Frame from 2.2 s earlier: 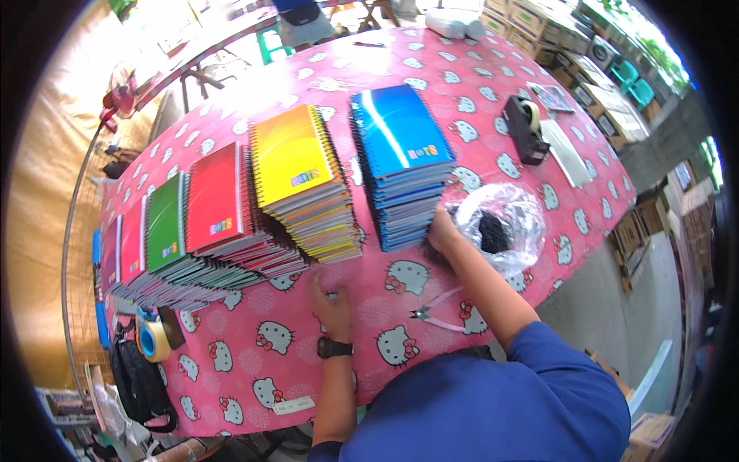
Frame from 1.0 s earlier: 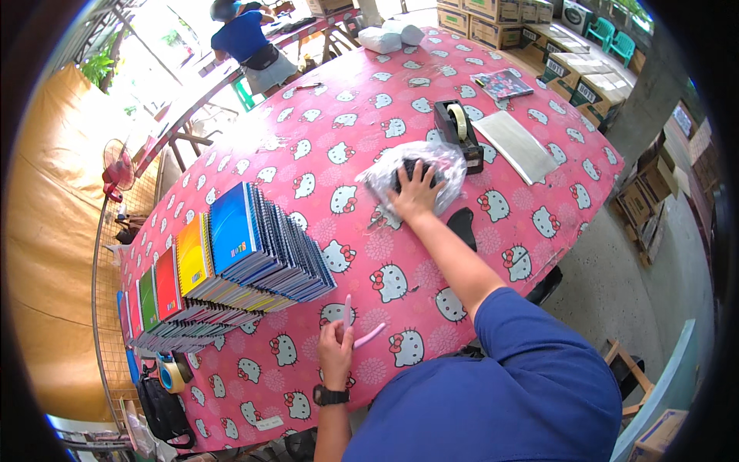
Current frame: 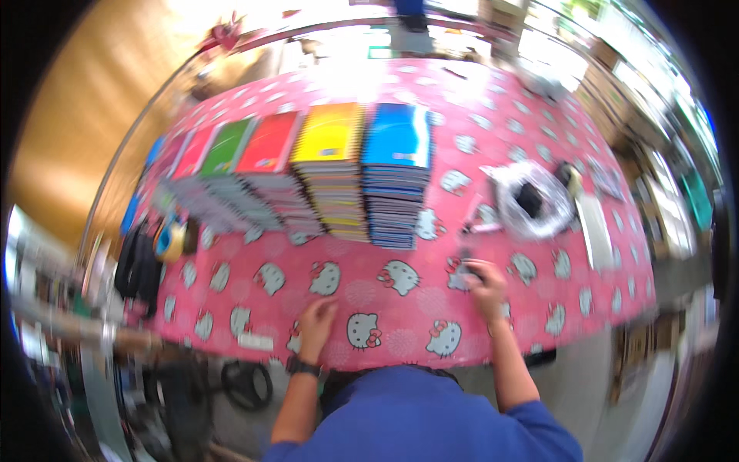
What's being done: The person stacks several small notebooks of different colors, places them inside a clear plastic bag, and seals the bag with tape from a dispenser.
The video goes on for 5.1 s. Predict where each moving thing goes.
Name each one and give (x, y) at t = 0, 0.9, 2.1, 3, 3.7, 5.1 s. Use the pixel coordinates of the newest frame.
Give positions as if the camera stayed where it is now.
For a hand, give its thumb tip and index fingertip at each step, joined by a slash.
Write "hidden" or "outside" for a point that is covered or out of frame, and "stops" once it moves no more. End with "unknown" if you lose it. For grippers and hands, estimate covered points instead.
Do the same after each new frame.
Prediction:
clear plastic bag of black pieces: (530, 201) (475, 168) (451, 171) stops
black curved pad: (466, 268) (250, 265) (252, 256) stops
stack of clear plastic bags: (595, 231) (595, 231) (590, 229) (386, 296) (367, 315) (652, 385)
left hand: (334, 305)/(334, 300) (259, 272)/(253, 255) (360, 301)/(357, 286) (345, 302)/(372, 304) (363, 316)/(372, 317) (338, 406)/(319, 379)
right hand: (468, 278)/(470, 267) (451, 186)/(462, 168) (565, 235)/(572, 232) (430, 338)/(429, 327) (366, 335)/(384, 315) (594, 385)/(603, 373)

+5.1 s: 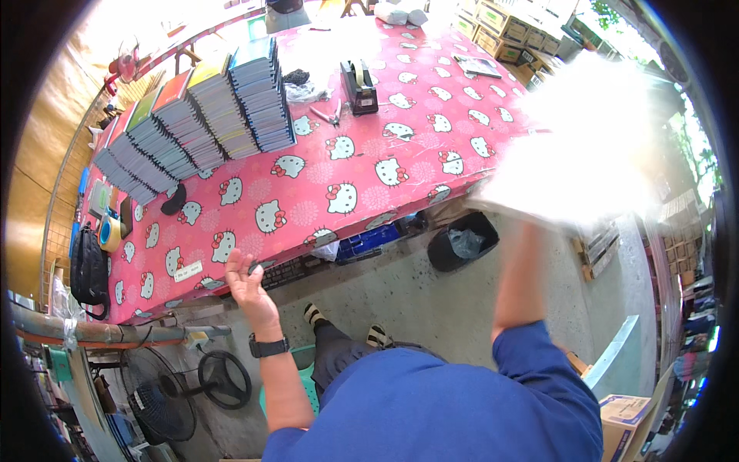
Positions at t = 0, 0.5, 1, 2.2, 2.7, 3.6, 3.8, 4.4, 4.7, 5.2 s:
stack of clear plastic bags: (577, 150) (319, 209) (222, 215) (268, 198) (275, 191) (258, 196) (259, 199) (255, 197) (250, 195) (228, 211)
left hand: (254, 270)/(233, 251) (282, 242)/(295, 227) (232, 213)/(237, 211) (256, 186)/(260, 173) (282, 217)/(285, 191) (262, 205)/(251, 191) (263, 211)/(256, 195) (259, 208)/(247, 195) (278, 215)/(256, 190) (214, 201)/(200, 186)
right hand: (509, 176)/(515, 166) (362, 216)/(359, 208) (240, 215)/(258, 188) (314, 184)/(319, 179) (332, 191)/(341, 188) (309, 171)/(314, 155) (309, 173)/(312, 161) (295, 170)/(297, 163) (294, 172)/(299, 168) (281, 206)/(280, 180)

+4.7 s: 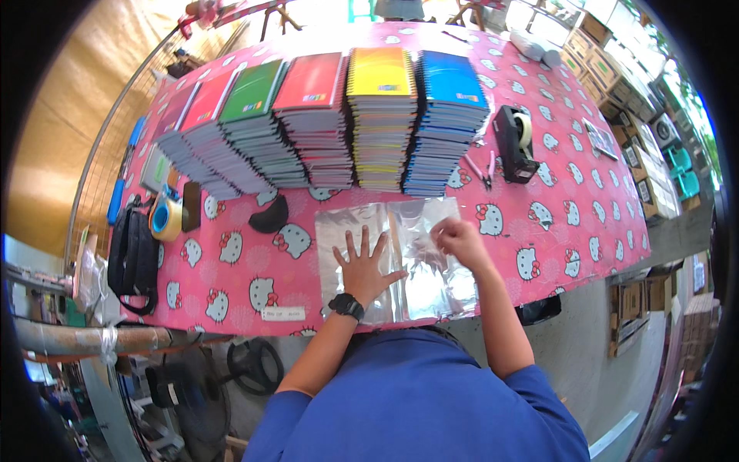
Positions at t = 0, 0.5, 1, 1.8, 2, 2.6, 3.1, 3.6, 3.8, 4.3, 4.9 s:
stack of clear plastic bags: (395, 261) (380, 265) stops
purple spiral notebook: hidden (181, 108) (181, 108) (181, 108) (181, 108) (160, 266) (179, 108) (190, 248) (263, 271) (272, 283) (270, 295)
pink spiral notebook: (209, 99) (209, 99) (209, 99) (209, 99) (209, 99) (209, 99) (209, 99) (209, 99) (217, 104) (260, 281) (292, 292)
left hand: (405, 273)/(383, 233) (323, 227)/(308, 203) (237, 276)/(224, 261) (175, 401)/(180, 406) (179, 398)/(181, 401) (161, 333)/(131, 290) (156, 235)/(141, 220) (178, 234)/(183, 217) (251, 255)/(256, 249) (272, 266)/(282, 263) (289, 288)/(266, 262)
right hand: (439, 235)/(443, 228) (409, 261)/(415, 231) (375, 256)/(376, 225) (323, 245)/(315, 238) (286, 235)/(280, 228) (155, 257)/(152, 247) (184, 133)/(179, 128) (188, 130)/(182, 113) (233, 119)/(226, 110) (259, 256)/(272, 247) (281, 104)/(274, 95)

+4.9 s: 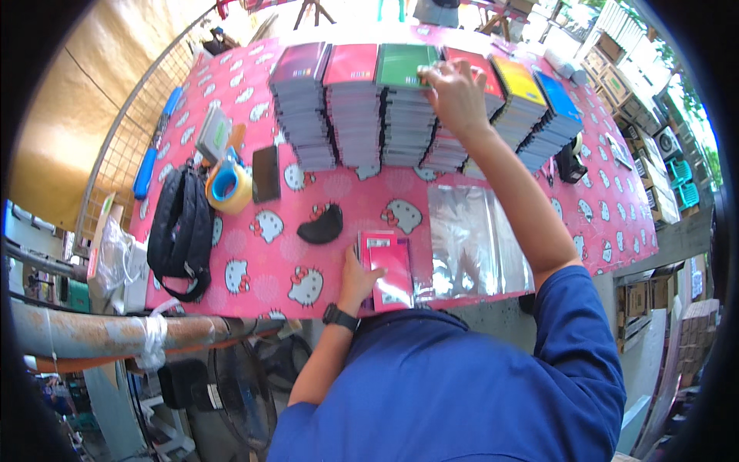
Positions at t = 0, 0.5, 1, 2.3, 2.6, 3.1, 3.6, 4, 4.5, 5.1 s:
purple spiral notebook: (361, 277) (360, 276) (360, 258) (351, 255) (353, 259) (355, 264) hidden hidden hidden hidden
green spiral notebook: (406, 66) (416, 213) (391, 268) (362, 236) (368, 236) (360, 239) hidden hidden hidden hidden
red spiral notebook: (478, 69) (478, 69) (466, 72) (381, 230) (391, 235) (387, 231) (398, 228) hidden hidden hidden
yellow spiral notebook: (518, 81) (518, 81) (518, 81) (401, 279) (395, 280) (380, 275) (377, 289) hidden hidden hidden
blue spiral notebook: (558, 97) (558, 97) (558, 97) (558, 97) (557, 98) (575, 127) (398, 272) (399, 263) (388, 281) (386, 281)
left hand: (383, 269)/(356, 242) (362, 256)/(360, 247) (387, 269)/(364, 247) (369, 261)/(346, 241) (388, 263)/(347, 241) (373, 267)/(346, 261) (367, 258)/(371, 261) (394, 285)/(373, 233) (390, 300)/(362, 249) (391, 291)/(369, 257)
right hand: (434, 82)/(425, 72) (436, 185)/(430, 181) (477, 98)/(476, 75) (413, 232)/(405, 220) (554, 118)/(562, 103) (582, 148)/(593, 142) (407, 281)/(420, 272) (413, 270)/(409, 228) (406, 290)/(398, 242) (395, 290)/(396, 248)

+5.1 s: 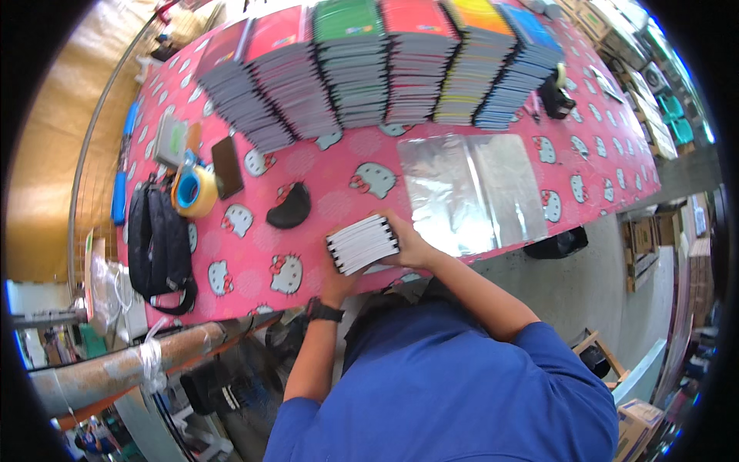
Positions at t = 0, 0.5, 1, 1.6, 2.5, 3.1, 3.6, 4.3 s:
clear plastic wrapper: hidden hidden hidden (482, 182) (465, 182) (477, 185) stops
blue spiral notebook: (366, 254) (483, 188) (466, 188) (483, 174) (466, 181) (480, 184) stops
left hand: (374, 263)/(343, 232) (487, 191)/(465, 191) (472, 204)/(433, 190) (482, 184)/(438, 164) (446, 181)/(437, 174) (466, 142)/(459, 146) (454, 183)/(443, 181) (426, 180)/(412, 166)
right hand: (376, 264)/(370, 217) (508, 163)/(512, 147) (515, 170)/(519, 162) (498, 212)/(491, 189) (477, 187)/(483, 167) (485, 188)/(484, 160) (485, 192)/(494, 164) (482, 189)/(492, 159)

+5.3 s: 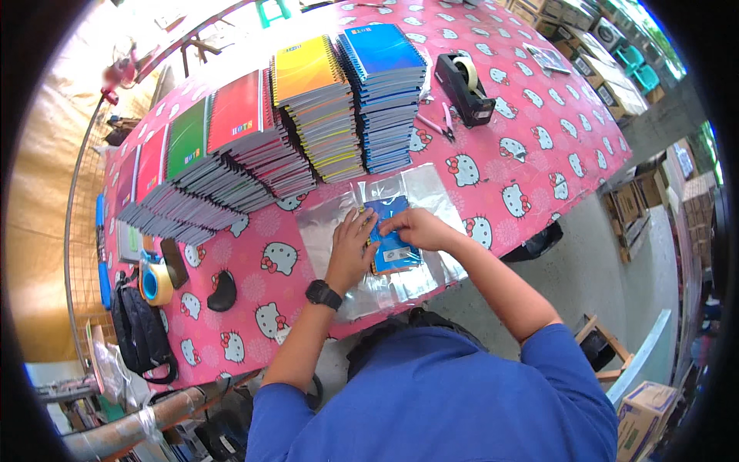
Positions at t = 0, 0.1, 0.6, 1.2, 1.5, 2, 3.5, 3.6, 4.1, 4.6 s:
clear plastic wrapper: (390, 233) (389, 234) (388, 233) (395, 239) (390, 239) (392, 238) (385, 228) (389, 226) (386, 224) (367, 222)
blue spiral notebook: (390, 234) (389, 234) (388, 234) (394, 240) (388, 240) (391, 239) (386, 235) (391, 233) (388, 230) (369, 231)
left hand: (377, 245)/(374, 216) (380, 244)/(364, 211) (390, 248)/(386, 211) (394, 259)/(389, 219) (393, 256)/(388, 218) (397, 255)/(392, 216) (381, 243)/(362, 214) (377, 243)/(362, 219) (368, 224)/(365, 206) (363, 219)/(360, 203)
right hand: (396, 243)/(383, 233) (401, 259)/(389, 218) (383, 269)/(388, 203) (481, 97)/(498, 88) (473, 96)/(478, 91) (486, 128)/(493, 127) (401, 235)/(404, 198) (404, 227)/(402, 198) (404, 211)/(394, 198) (393, 209)/(385, 198)

